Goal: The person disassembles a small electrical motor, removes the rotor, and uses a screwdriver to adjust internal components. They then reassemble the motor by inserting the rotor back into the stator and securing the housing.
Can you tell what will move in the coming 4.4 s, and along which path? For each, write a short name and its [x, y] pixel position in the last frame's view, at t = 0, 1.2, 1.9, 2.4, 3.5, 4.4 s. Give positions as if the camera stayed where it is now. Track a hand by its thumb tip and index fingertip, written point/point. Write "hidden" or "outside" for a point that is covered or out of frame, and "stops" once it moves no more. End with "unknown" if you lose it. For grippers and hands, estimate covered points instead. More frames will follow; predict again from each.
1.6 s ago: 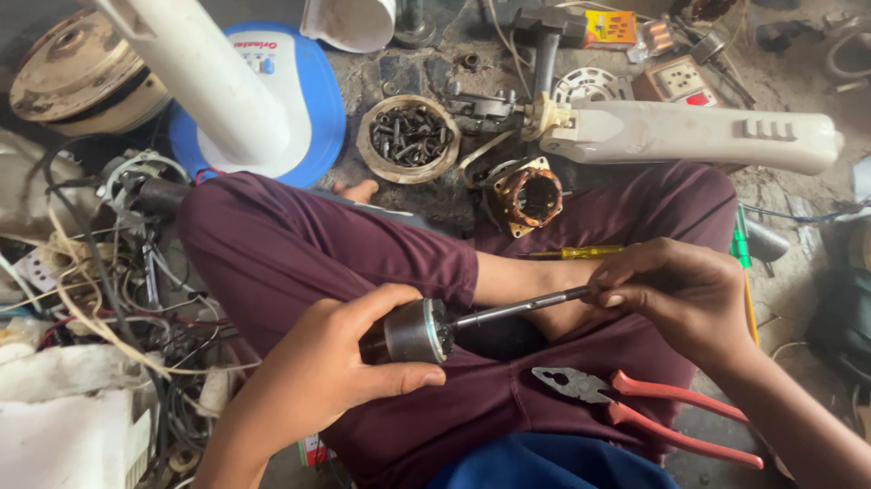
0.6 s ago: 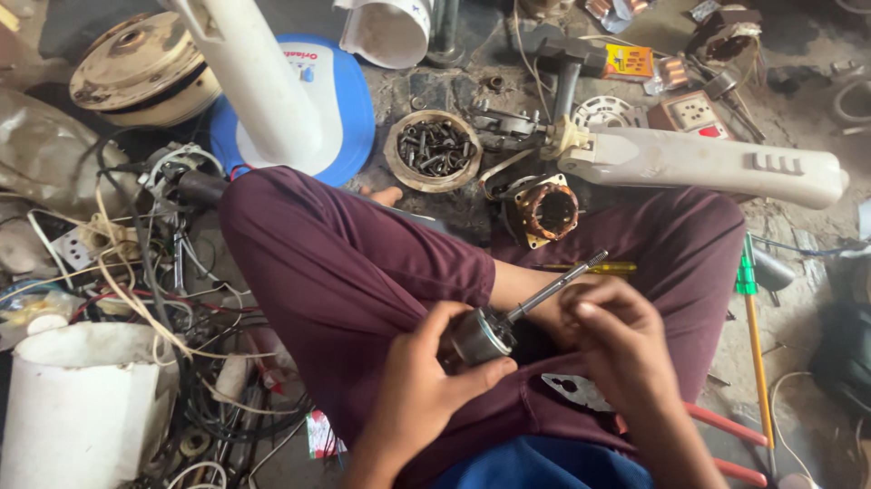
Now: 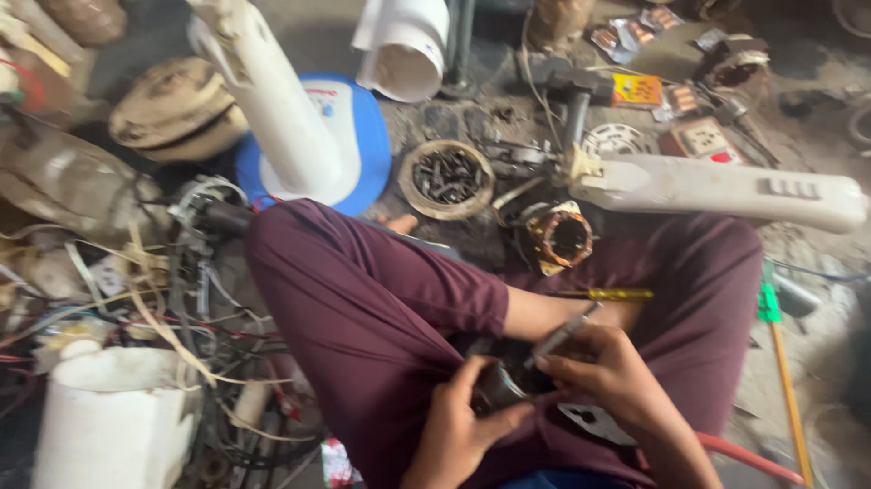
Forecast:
metal rotor with shaft: [505, 384] [544, 341] [636, 253] [577, 245] [556, 206] [537, 188]
copper-wound motor stator: [559, 238] [559, 238] [558, 246] [552, 243] [549, 220] [538, 209]
small metal spacer ring: hidden [715, 336] [727, 355] stops
left hand: [529, 409]/[508, 369] [556, 360]/[544, 325] [535, 221]/[511, 217] [534, 222]/[525, 225] [517, 204]/[507, 227] [506, 201]/[501, 223]
right hand: [542, 360]/[538, 354] [723, 340]/[718, 327] [631, 261]/[637, 238] [570, 270]/[599, 233] [562, 199]/[570, 187] [559, 161]/[570, 140]

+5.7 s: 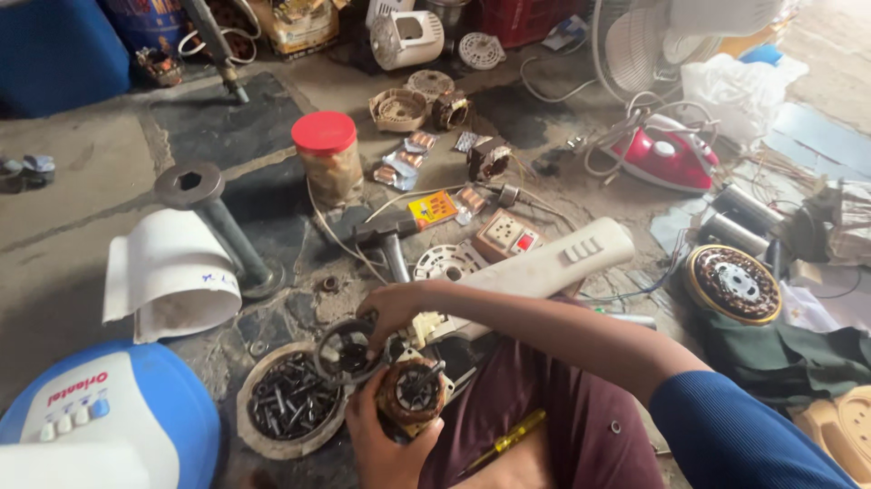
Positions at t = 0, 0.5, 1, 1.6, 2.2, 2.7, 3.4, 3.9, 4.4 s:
metal rotor with shaft: [416, 388] [389, 380] [392, 377] [388, 375] [387, 376] [386, 377] [387, 383] [395, 386] [397, 389]
copper-wound motor stator: [414, 395] [390, 387] [393, 384] [388, 384] [387, 386] [386, 385] [384, 388] [391, 392] [395, 395]
metal motor end cover: [348, 353] [357, 314] [370, 337] [368, 331] [370, 336] [367, 344] [366, 364] [369, 380] [373, 391]
long white plastic fan arm: [533, 274] [542, 277] [540, 295] [532, 301] [531, 305] [533, 306] [525, 309] [559, 335] [575, 308]
left hand: [435, 421]/[381, 370] [418, 398]/[352, 370] [418, 406]/[360, 370] [416, 402]/[355, 368] [412, 403]/[355, 368] [412, 404]/[353, 369] [409, 411]/[342, 375] [410, 427]/[348, 367] [408, 432]/[353, 364]
right hand: [374, 354]/[365, 326] [391, 320]/[359, 286] [390, 321]/[368, 307] [403, 311]/[375, 295] [417, 328]/[380, 298] [415, 361]/[362, 288] [429, 379]/[349, 319] [419, 406]/[358, 329] [424, 417]/[364, 340]

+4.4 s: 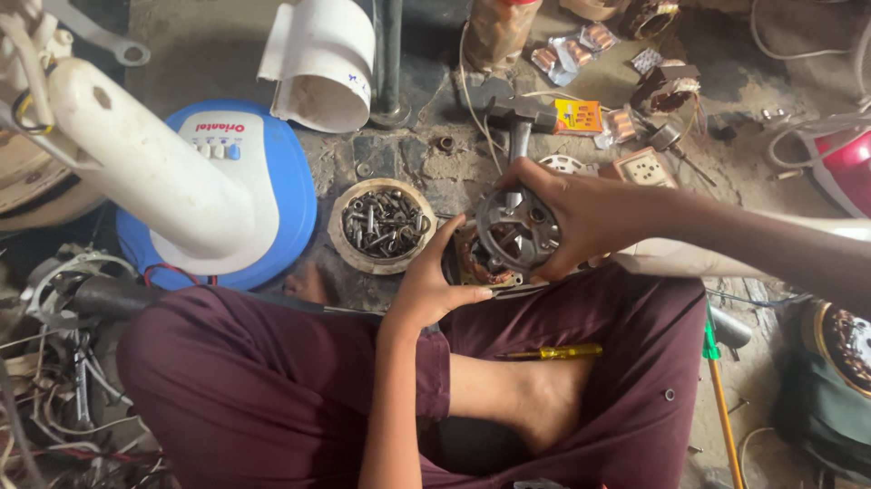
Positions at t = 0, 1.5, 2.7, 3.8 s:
metal rotor with shaft: [491, 254] [495, 248] [484, 253] [479, 235]
copper-wound motor stator: [487, 258] [486, 253] [474, 261] [471, 241]
metal motor end cover: [519, 227] [524, 226] [485, 249] [481, 230]
long white plastic fan arm: [749, 254] [742, 265] [647, 230] [652, 221]
left hand: [486, 294]/[459, 213] [486, 289]/[460, 218] [485, 297]/[451, 218] [478, 279]/[451, 191]
right hand: [532, 281]/[499, 187] [517, 280]/[532, 176] [486, 300]/[481, 206] [492, 291]/[484, 192]

